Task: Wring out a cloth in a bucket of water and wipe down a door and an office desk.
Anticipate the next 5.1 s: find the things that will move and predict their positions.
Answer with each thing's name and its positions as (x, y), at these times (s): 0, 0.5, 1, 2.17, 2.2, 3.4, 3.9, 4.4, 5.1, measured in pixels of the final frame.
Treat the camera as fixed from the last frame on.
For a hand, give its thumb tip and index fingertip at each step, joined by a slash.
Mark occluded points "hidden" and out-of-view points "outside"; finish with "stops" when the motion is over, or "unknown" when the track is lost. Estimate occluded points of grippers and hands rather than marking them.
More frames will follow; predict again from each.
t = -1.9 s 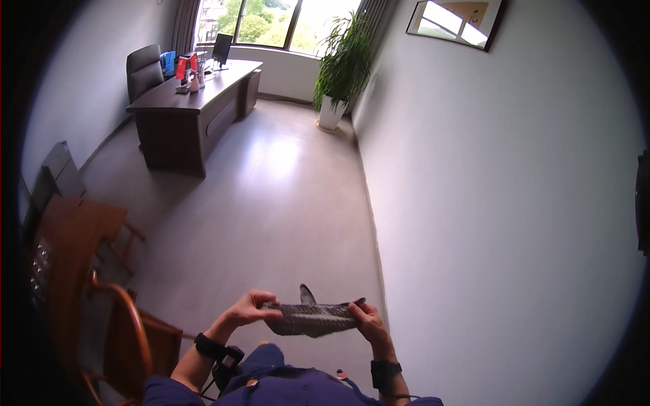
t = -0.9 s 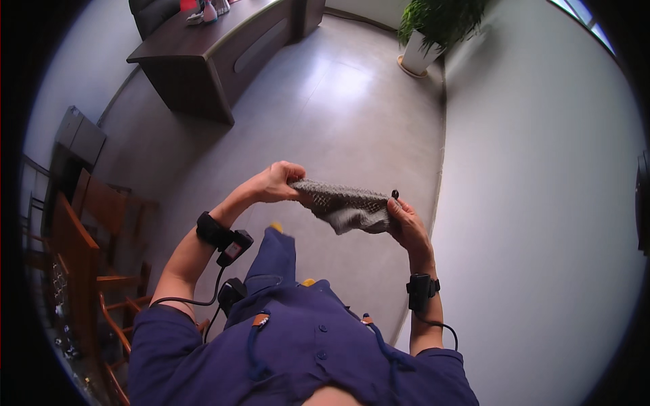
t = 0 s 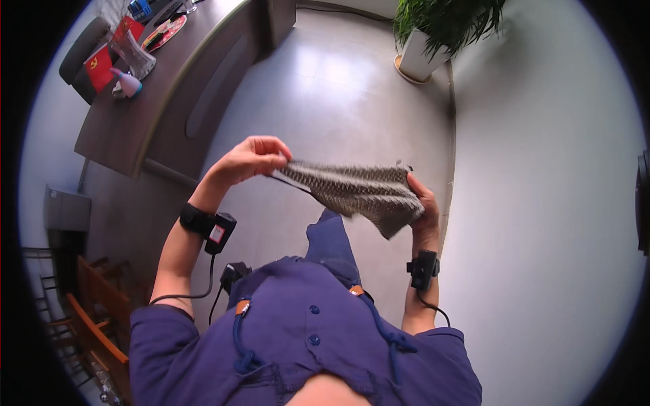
grey cleaning cloth: (357, 193) (324, 166) (315, 38) outside outside outside outside outside outside
left hand: (284, 159)/(289, 155) (315, 153)/(328, 117) (303, 24)/(305, 26) outside outside outside stops
right hand: (413, 172)/(394, 170) (316, 141)/(308, 150) (321, 59)/(323, 56) outside outside outside outside outside outside

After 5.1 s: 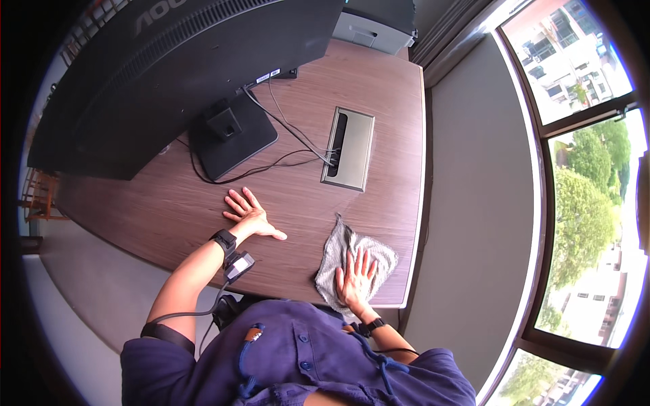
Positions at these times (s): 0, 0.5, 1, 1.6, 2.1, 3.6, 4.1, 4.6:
grey cleaning cloth: (352, 266) (366, 139) (351, 105) (342, 215) (291, 179) (210, 239) (377, 249) (306, 277)
right hand: (341, 266)/(352, 249) (355, 122)/(372, 111) (334, 104)/(341, 87) (336, 216)/(343, 196) (275, 168)/(281, 150) (206, 263)/(195, 246) (370, 245)/(385, 231) (295, 305)/(293, 281)

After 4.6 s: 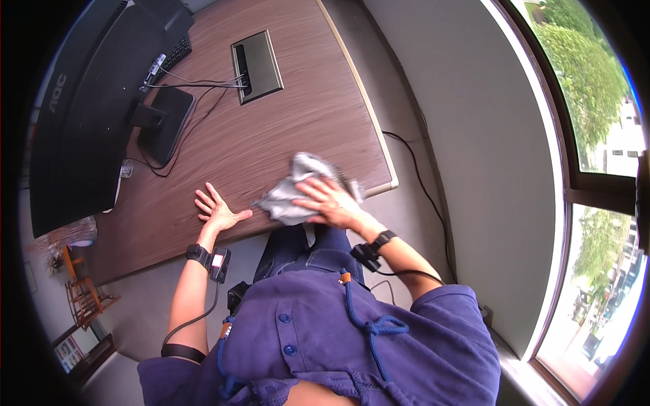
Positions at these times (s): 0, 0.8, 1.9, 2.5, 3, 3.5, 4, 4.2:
grey cleaning cloth: (308, 190) (364, 168) (336, 84) (318, 56) (301, 23) outside (237, 20) (226, 47)
left hand: (251, 213)/(205, 182) (254, 214)/(207, 179) (337, 197)/(287, 145) (340, 201)/(288, 154) (333, 128)/(276, 135) (309, 64)/(293, 95) (313, 51)/(311, 80) (316, 54)/(314, 87)
right hand: (312, 223)/(296, 199) (346, 177)/(358, 150) (331, 81)/(336, 60) (316, 51)/(321, 34) (295, 17)/(302, 3) outside (219, 35)/(217, 24) (218, 62)/(205, 62)

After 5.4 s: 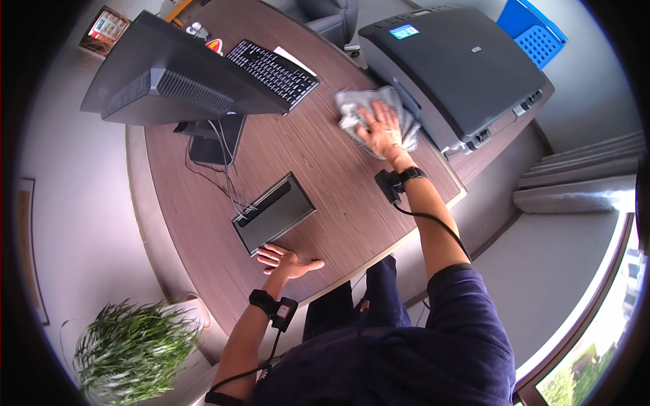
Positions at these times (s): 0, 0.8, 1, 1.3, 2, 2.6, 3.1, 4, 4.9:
grey cleaning cloth: (376, 120) (368, 258) (410, 222) (426, 212) (490, 178) (361, 260) (473, 166) (501, 131) (519, 115)
left hand: (324, 265)/(297, 263) (314, 247)/(270, 230) (319, 254)/(283, 223) (355, 223)/(325, 191) (365, 215)/(319, 185) (374, 222)/(321, 185) (373, 221)/(321, 184) (363, 241)/(310, 200) (339, 210)/(303, 191)
right hand: (357, 130)/(360, 111) (345, 250)/(369, 233) (406, 204)/(435, 198) (409, 208)/(432, 206) (467, 175)/(476, 166) (336, 278)/(331, 267) (450, 168)/(454, 155) (483, 141)/(483, 126) (506, 133)/(501, 122)

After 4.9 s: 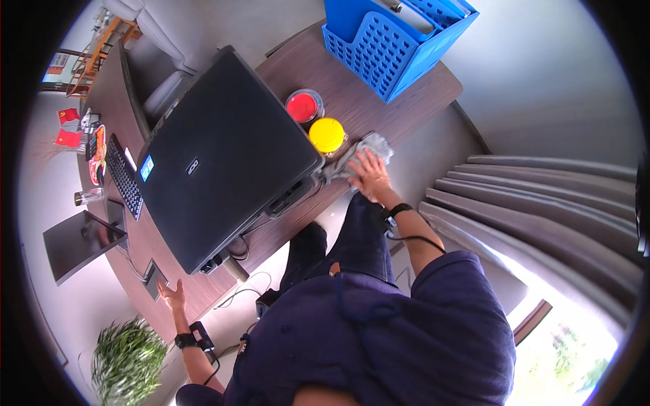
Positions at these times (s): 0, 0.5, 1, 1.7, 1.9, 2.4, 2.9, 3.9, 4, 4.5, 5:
grey cleaning cloth: (362, 159) (381, 124) (362, 115) (275, 69) (296, 64) (363, 118) (365, 122) (360, 117) (334, 109) (318, 105) (372, 116)
jar with red lid: (303, 108) (303, 108) (303, 108) (303, 108) (303, 108) (303, 108) (301, 111) (302, 57) stops
left hand: (181, 281)/(158, 274) (198, 189)/(174, 170) (218, 128)/(193, 108) (217, 132)/(193, 113) (215, 131)/(193, 111) stops
right hand: (348, 180)/(347, 163) (360, 137)/(360, 119) (354, 130)/(347, 118) (274, 86)/(264, 80) (302, 86)/(294, 71) (371, 141)/(364, 130) (325, 121)/(288, 108) (354, 133)/(334, 125) (331, 125)/(310, 118) (325, 119)/(303, 124) (359, 155)/(344, 131)

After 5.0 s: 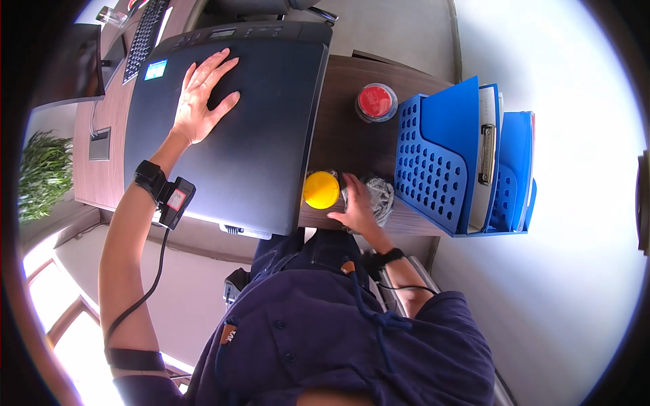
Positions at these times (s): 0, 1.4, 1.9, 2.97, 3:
grey cleaning cloth: (374, 199) (339, 166) (341, 211) (374, 152) (372, 153)
right hand: (335, 208)/(344, 181) (311, 158)/(317, 139) (335, 226)/(320, 215) (391, 124)/(409, 102) (389, 124)/(407, 102)

